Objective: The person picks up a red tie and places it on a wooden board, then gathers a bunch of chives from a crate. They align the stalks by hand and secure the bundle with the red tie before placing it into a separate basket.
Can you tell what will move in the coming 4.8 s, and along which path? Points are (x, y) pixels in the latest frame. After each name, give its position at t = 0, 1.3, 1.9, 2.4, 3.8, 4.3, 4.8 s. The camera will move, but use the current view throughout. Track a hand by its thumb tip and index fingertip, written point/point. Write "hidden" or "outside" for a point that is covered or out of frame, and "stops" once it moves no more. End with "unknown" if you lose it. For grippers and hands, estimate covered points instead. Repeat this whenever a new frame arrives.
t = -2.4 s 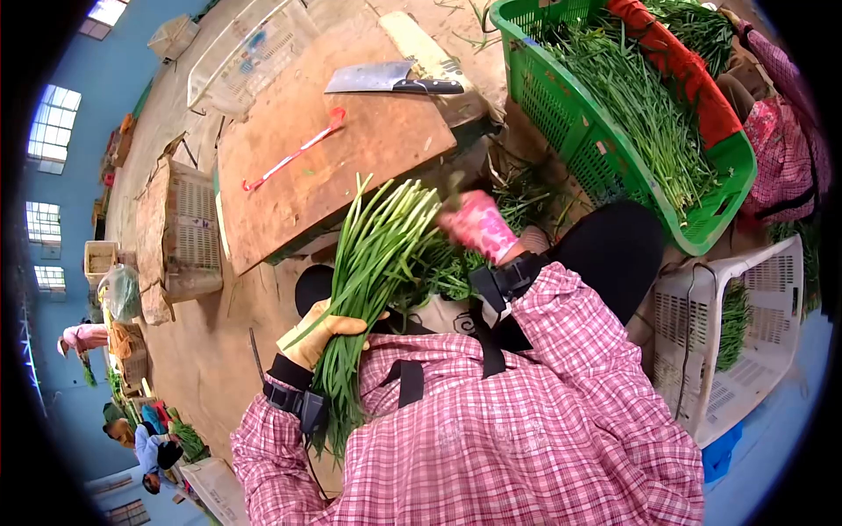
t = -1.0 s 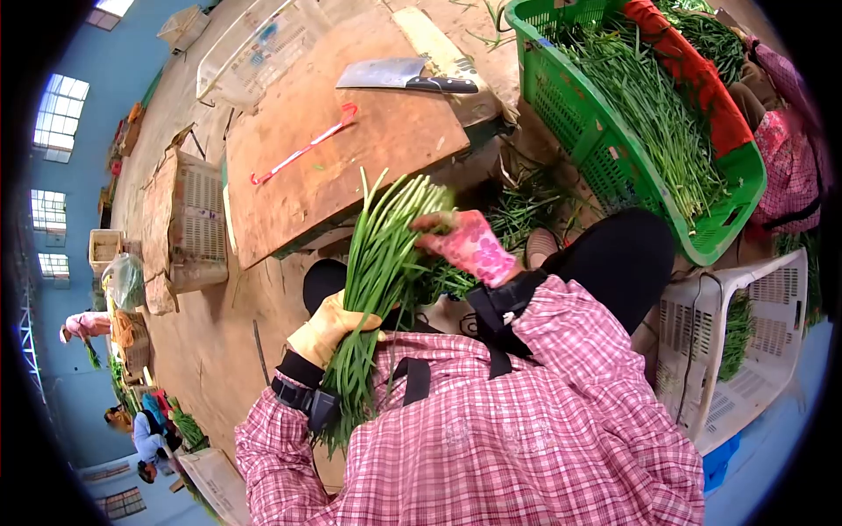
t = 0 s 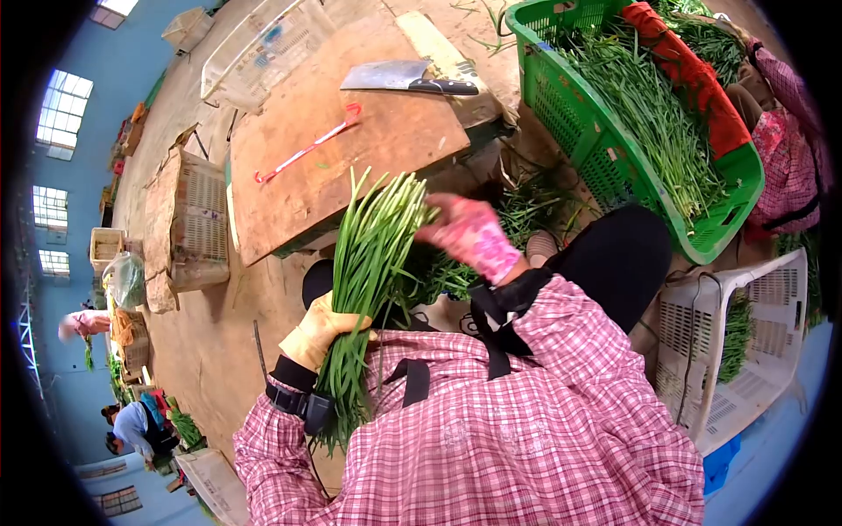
right hand: (419, 233)/(428, 210) (451, 219)/(456, 217) (472, 187)/(475, 182) (455, 221)/(460, 222) (452, 206)/(451, 209) (441, 191)/(442, 185) (441, 201)/(440, 199)

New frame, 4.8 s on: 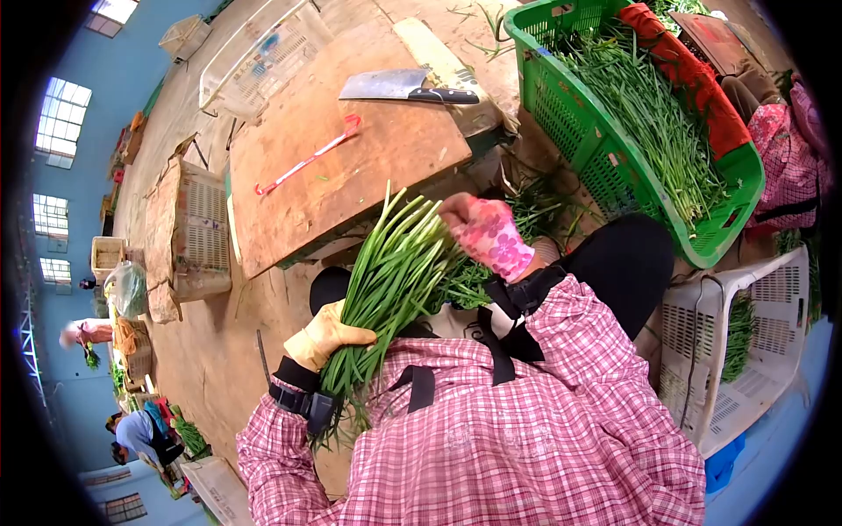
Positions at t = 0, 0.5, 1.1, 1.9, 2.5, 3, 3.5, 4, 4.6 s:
bunch of green chives: (382, 287) (373, 294) (364, 281) (373, 285) (376, 302) (343, 291) (351, 257) (383, 247) (380, 261)
left hand: (375, 338)/(380, 315) (362, 344)/(370, 322) (358, 330)/(369, 305) (369, 329)/(378, 308) (375, 340)/(377, 294) (335, 349)/(340, 326) (334, 322)/(356, 300) (366, 305)/(379, 293) (358, 319)/(372, 299)
right hand: (443, 213)/(442, 210) (514, 202)/(512, 197) (436, 266)/(435, 265) (433, 267)/(437, 261) (422, 252)/(418, 239) (530, 208)/(541, 206) (463, 196)/(455, 167) (452, 182)/(456, 167) (508, 175)/(509, 173)

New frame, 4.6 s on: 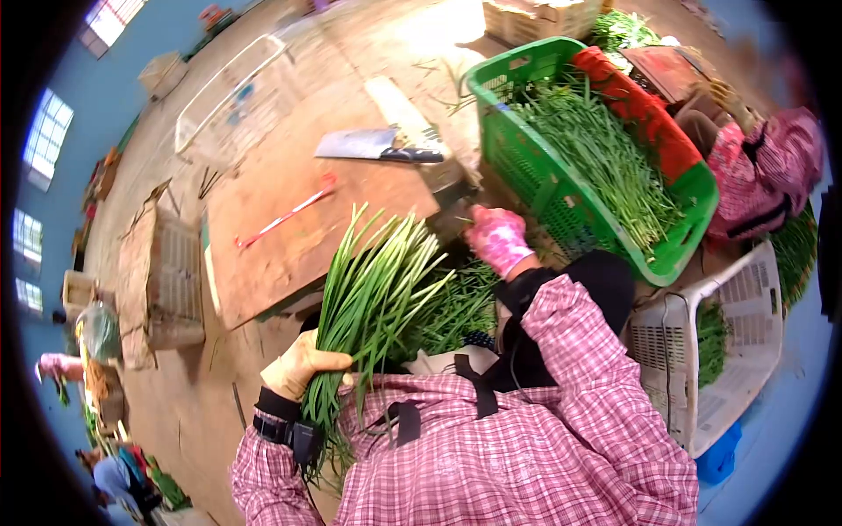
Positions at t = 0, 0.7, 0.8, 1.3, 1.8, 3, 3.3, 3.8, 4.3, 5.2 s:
bunch of green chives: (364, 309) (469, 217) (472, 225) (519, 157) (539, 141) (318, 213) (318, 226) (300, 234) (261, 244) (236, 242)
left hand: (348, 362)/(358, 344) (460, 285)/(472, 267) (464, 285)/(478, 269) (353, 240)/(376, 189) (478, 193)/(483, 176) (332, 237)/(370, 217) (331, 252)/(352, 211) (321, 248)/(332, 212) (271, 243)/(275, 216) (274, 234)/(276, 224)
right hand: (473, 225)/(474, 223) (537, 93)/(503, 76) (525, 107)/(498, 85) outside outside (396, 254)/(395, 222) (401, 222)/(404, 230) (363, 269)/(359, 259) (387, 302)/(366, 260) (350, 266)/(343, 264)

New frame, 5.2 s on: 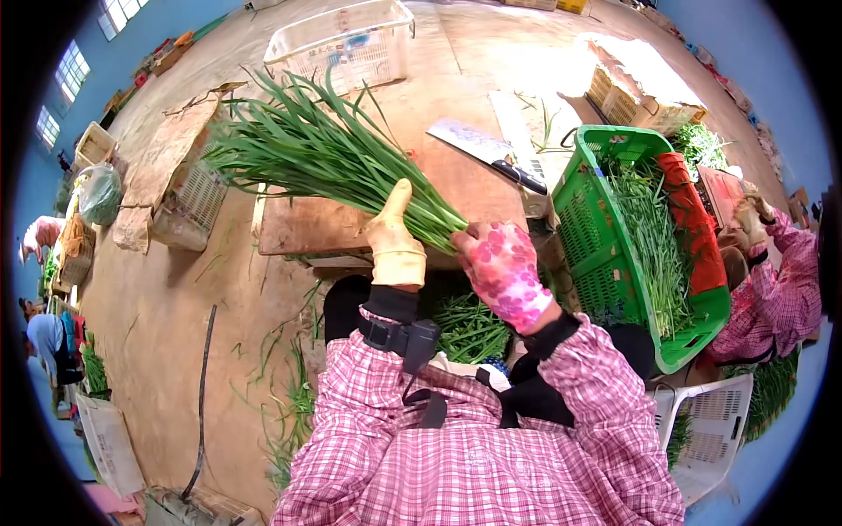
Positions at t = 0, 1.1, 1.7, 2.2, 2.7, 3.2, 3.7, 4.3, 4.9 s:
bunch of green chives: (355, 171) (362, 183) (428, 212) (425, 217) (425, 225) (427, 219) stops
left hand: (402, 184)/(401, 176) (397, 195)/(410, 185) (433, 260)/(455, 253) (431, 270)/(465, 252) (424, 274)/(460, 255) (456, 270)/(474, 254) (442, 270)/(460, 266) (458, 280)/(465, 260) (449, 277)/(465, 252)
right hand: (469, 250)/(462, 245) (484, 258)/(498, 222) (473, 276)/(466, 284) (468, 243)/(471, 226) (460, 254)/(469, 248) (499, 289)/(491, 284) (472, 277)/(478, 261) (524, 254)/(516, 258) (527, 328)/(518, 345)

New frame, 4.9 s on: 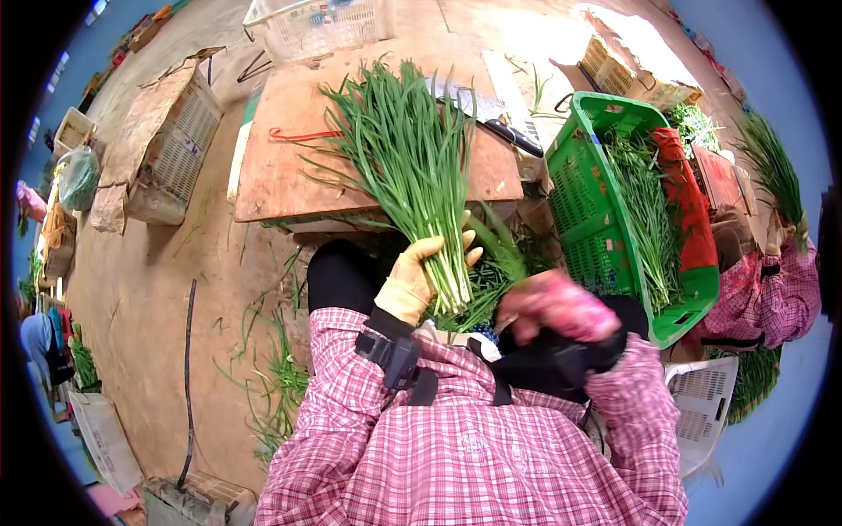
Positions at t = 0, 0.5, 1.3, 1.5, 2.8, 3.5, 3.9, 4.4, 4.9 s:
bunch of green chives: (414, 175) (416, 175) (417, 176) (415, 181) (422, 161) (422, 166) (423, 175) (522, 141) (503, 122)
red tie: (313, 135) (313, 135) (313, 135) (313, 135) (313, 135) (313, 135) (313, 135) (274, 173) (286, 161)
left hand: (439, 240)/(455, 214) (425, 246)/(457, 230) (448, 247)/(457, 226) (442, 243)/(454, 219) (455, 267)/(446, 238) (453, 251)/(463, 246) (427, 218)/(480, 211) (344, 186)/(318, 162) (549, 218)/(534, 200)
right hand: (527, 297)/(516, 315) (452, 237)/(464, 232) (460, 237)/(462, 229) (515, 204)/(508, 189) (461, 256)/(451, 259) (450, 271)/(450, 263) (475, 292)/(475, 287) (543, 253)/(531, 247) (511, 255)/(526, 235)

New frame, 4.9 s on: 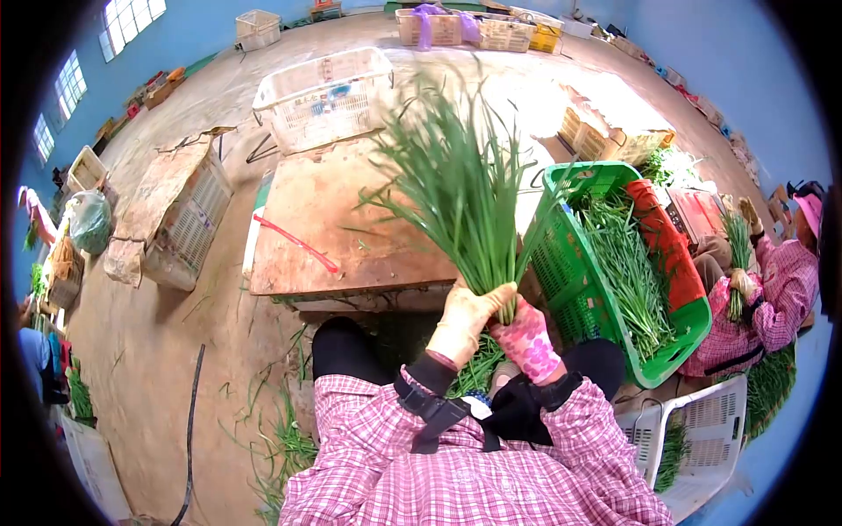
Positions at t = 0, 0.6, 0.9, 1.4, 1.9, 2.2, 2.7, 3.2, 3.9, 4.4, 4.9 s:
bunch of green chives: (471, 210) (442, 163) (482, 128) (383, 156) (403, 166) (495, 174) (513, 169) (543, 147) (341, 176) (332, 197) (342, 199)
red tie: (297, 242) (297, 242) (297, 242) (297, 242) (297, 242) (307, 255) (348, 259) (371, 218) (283, 202) stops
left hand: (510, 285)/(500, 272) (487, 249)/(483, 229) (466, 228)/(442, 187) (460, 219)/(446, 202) (454, 205)/(462, 216) (300, 239)/(310, 227) (415, 284)/(418, 271) (377, 224)/(374, 222) (334, 256)/(334, 229) (316, 238)/(314, 224) (363, 233)/(374, 216)
right hand: (487, 320)/(500, 302) (485, 267)/(481, 225) (452, 199)/(451, 181) (425, 203)/(432, 165) (453, 274)/(451, 261) (518, 231)/(506, 234) (542, 227)/(528, 230) (569, 199)/(550, 203) (351, 223)/(352, 234) (344, 242)/(345, 251) (426, 348)/(433, 351)

